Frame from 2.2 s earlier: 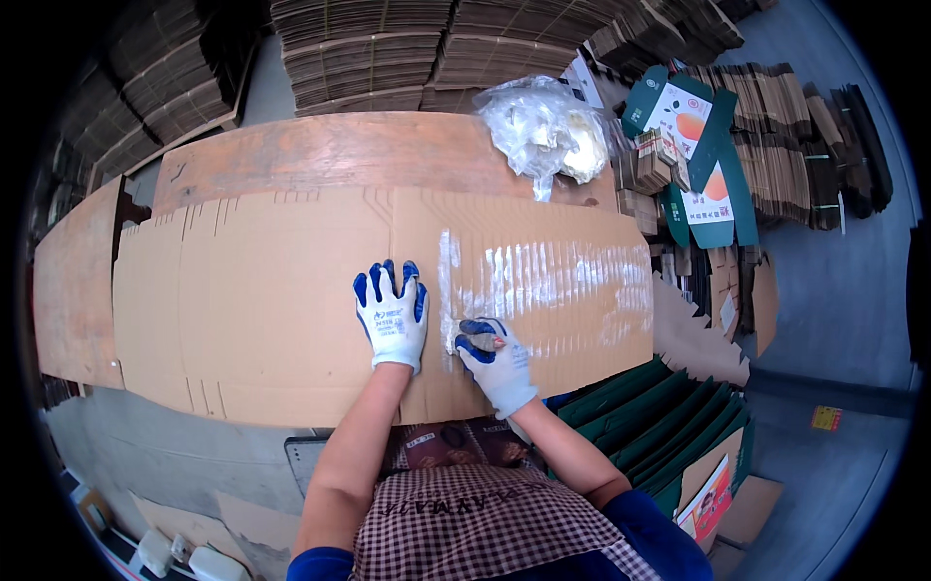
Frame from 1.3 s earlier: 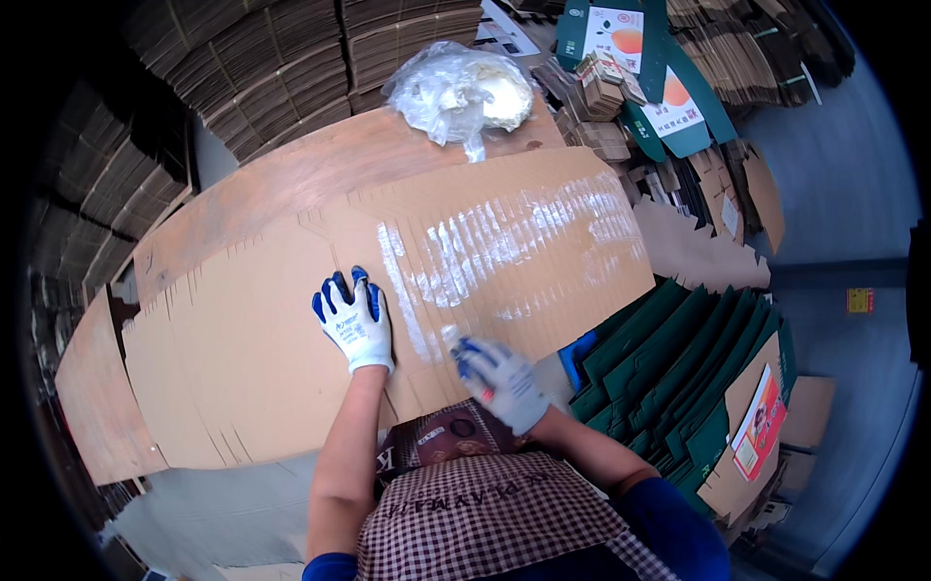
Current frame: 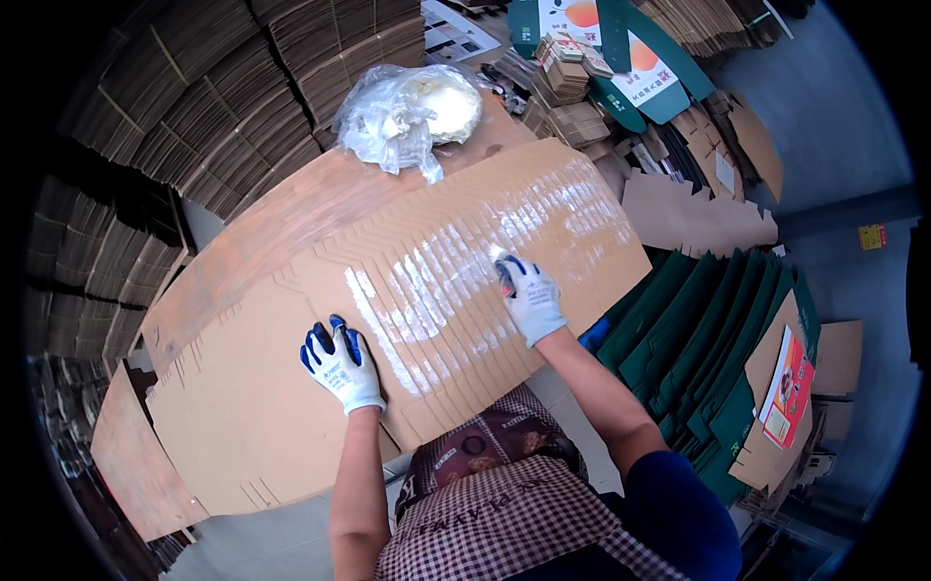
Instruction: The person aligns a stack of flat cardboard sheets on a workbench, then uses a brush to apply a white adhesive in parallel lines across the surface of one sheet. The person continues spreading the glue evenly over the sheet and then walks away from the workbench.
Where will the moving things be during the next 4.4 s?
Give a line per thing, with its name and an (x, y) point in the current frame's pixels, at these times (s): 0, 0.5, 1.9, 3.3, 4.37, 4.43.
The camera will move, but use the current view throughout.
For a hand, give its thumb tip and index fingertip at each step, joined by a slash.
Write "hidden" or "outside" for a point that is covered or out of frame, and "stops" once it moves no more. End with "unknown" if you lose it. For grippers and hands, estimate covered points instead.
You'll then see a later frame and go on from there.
glue brush: (502, 270) (454, 305) (422, 250) (450, 229) (461, 263) (465, 259)
right hand: (489, 301)/(485, 276) (452, 325)/(445, 299) (416, 266)/(424, 244) (447, 233)/(462, 218) (461, 294)/(450, 270) (470, 284)/(461, 258)

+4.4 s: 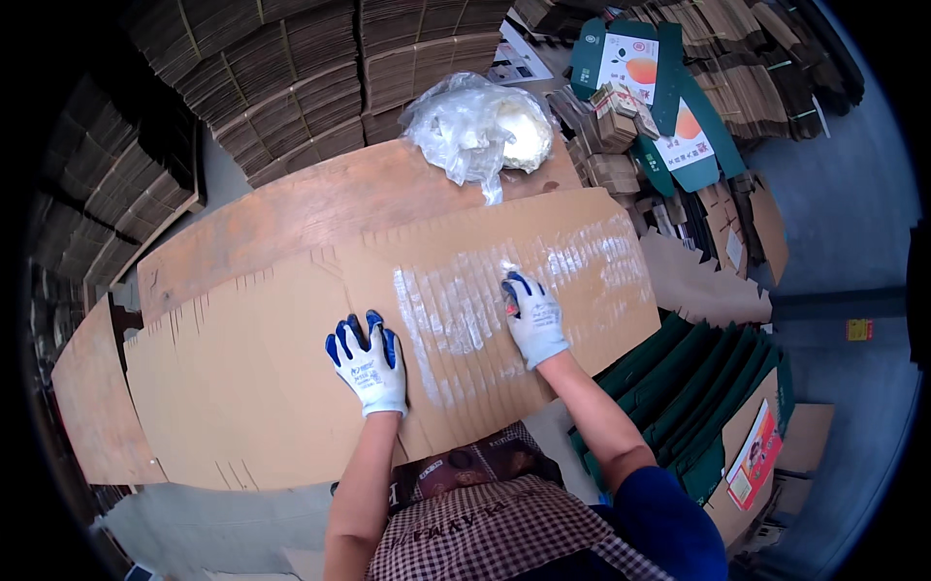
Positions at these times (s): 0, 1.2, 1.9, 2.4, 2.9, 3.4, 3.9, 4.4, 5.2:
glue brush: (509, 286) (502, 362) (496, 401) (521, 367) (516, 372) (469, 371) (497, 322) (546, 301) (520, 285)
right hand: (508, 310)/(506, 285) (502, 390)/(490, 367) (506, 419)/(495, 399) (514, 383)/(518, 362) (509, 385)/(514, 361) (472, 386)/(466, 363) (490, 339)/(496, 316) (538, 311)/(544, 289) (508, 293)/(526, 273)

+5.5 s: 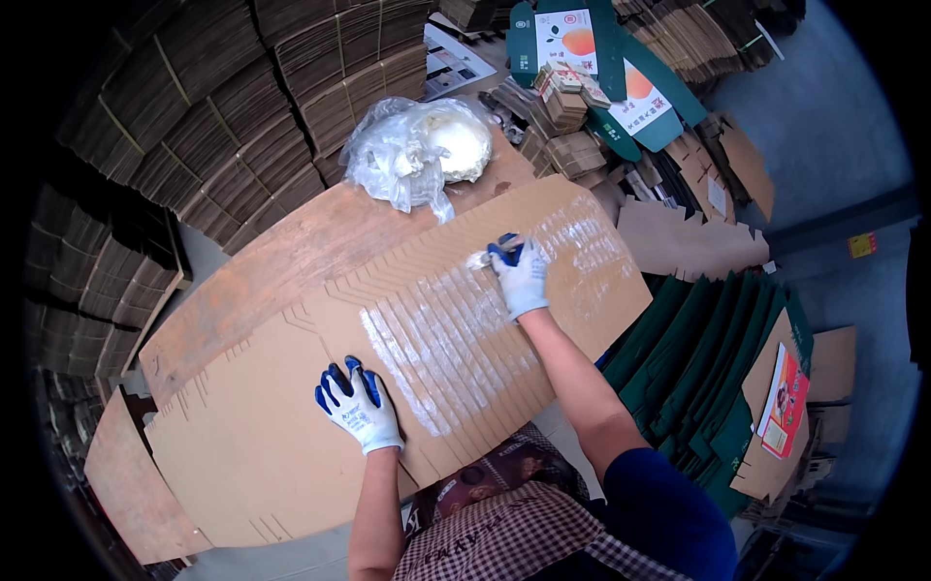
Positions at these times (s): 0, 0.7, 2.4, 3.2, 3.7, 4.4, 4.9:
glue brush: (495, 254) (487, 249) (542, 228) (495, 286) (522, 268) (535, 322) (528, 332)
right hand: (489, 253)/(506, 241) (479, 252)/(491, 243) (537, 228)/(556, 218) (492, 295)/(494, 275) (507, 274)/(517, 255) (524, 333)/(527, 313) (521, 346)/(526, 323)

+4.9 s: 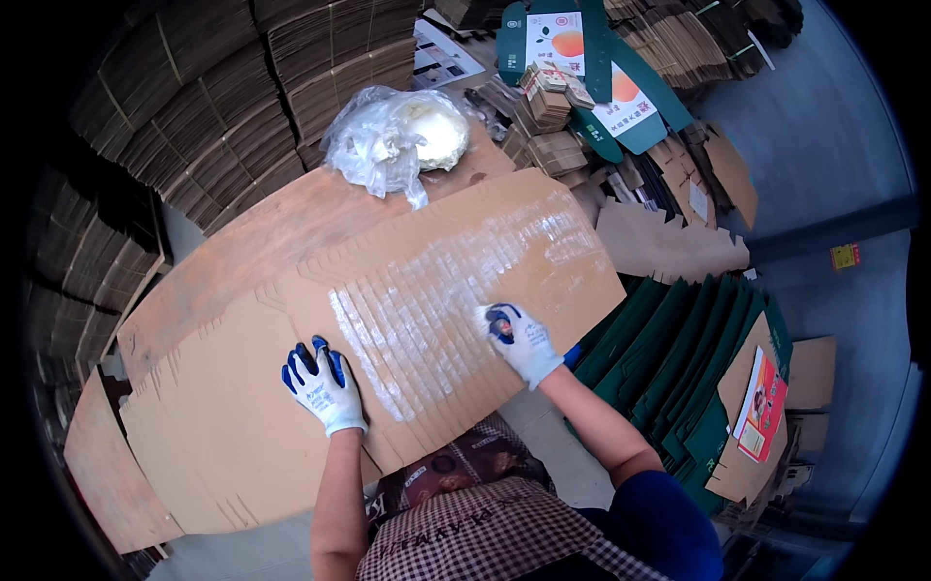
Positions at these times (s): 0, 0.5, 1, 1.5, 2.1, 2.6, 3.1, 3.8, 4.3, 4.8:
glue brush: (496, 321) (518, 159) (450, 150) (472, 129) (520, 306) (548, 281) (556, 259) (567, 234) (542, 212) (545, 196)
right hand: (489, 334)/(495, 312) (516, 163)/(527, 154) (442, 130)/(452, 114) (481, 109)/(470, 108) (527, 317)/(523, 296) (548, 308)/(543, 286) (551, 278)/(550, 255) (557, 243)/(564, 227) (538, 211)/(552, 204) (540, 193)/(555, 188)

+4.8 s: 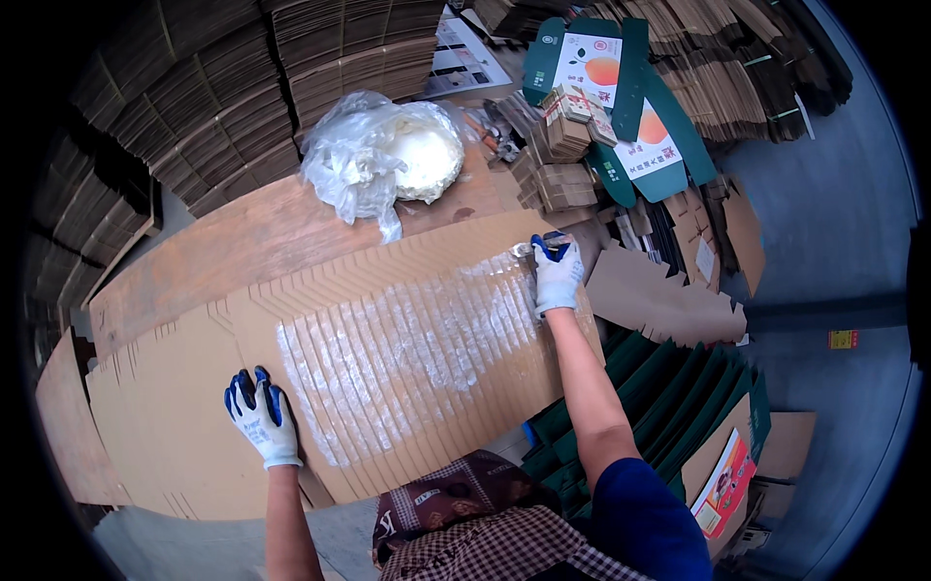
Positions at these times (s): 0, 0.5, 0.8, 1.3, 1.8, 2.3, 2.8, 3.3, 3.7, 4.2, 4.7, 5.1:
glue brush: (538, 245) (468, 271) (498, 269) (532, 277) (542, 367) (472, 419) (435, 452) (429, 448) (482, 394) (496, 379) (430, 412) (475, 385)
right hand: (534, 241)/(552, 239) (462, 276)/(483, 263) (493, 269)/(519, 257) (520, 278)/(539, 270) (535, 369)/(551, 361) (467, 444)/(471, 418) (457, 482)/(433, 469) (450, 477)/(429, 461) (492, 424)/(480, 402) (496, 403)/(490, 377) (443, 445)/(424, 427) (478, 400)/(472, 377)

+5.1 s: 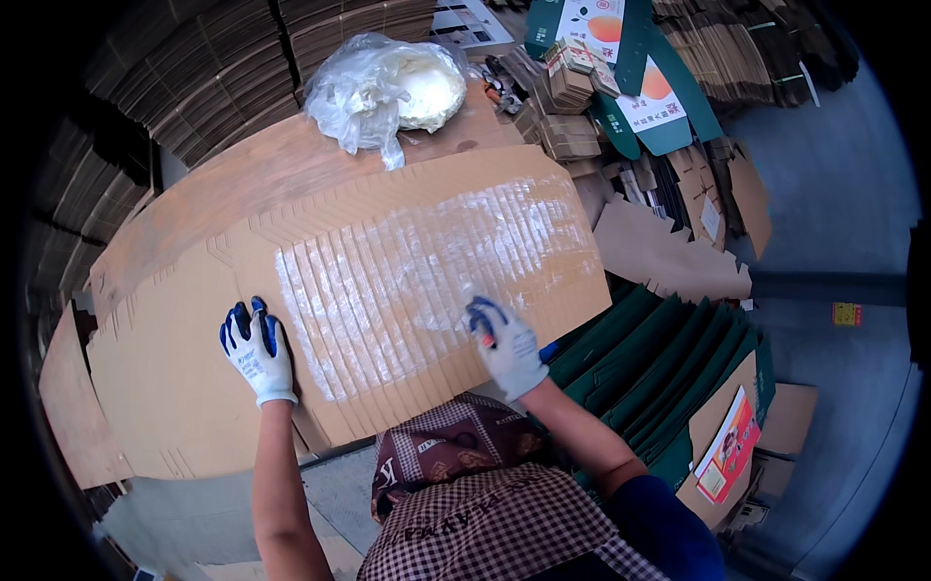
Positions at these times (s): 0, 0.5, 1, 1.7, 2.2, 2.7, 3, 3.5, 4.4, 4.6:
glue brush: (479, 314) (482, 287) (542, 246) (561, 224) (571, 233) (551, 292) (558, 297) (511, 324) (517, 325) (495, 327)
right hand: (482, 331)/(475, 305) (488, 306)/(485, 283) (536, 265)/(537, 246) (556, 233)/(564, 219) (562, 240)/(573, 225) (541, 303)/(560, 283) (549, 300)/(567, 290) (502, 334)/(523, 312) (501, 332)/(525, 313) (485, 335)/(509, 314)

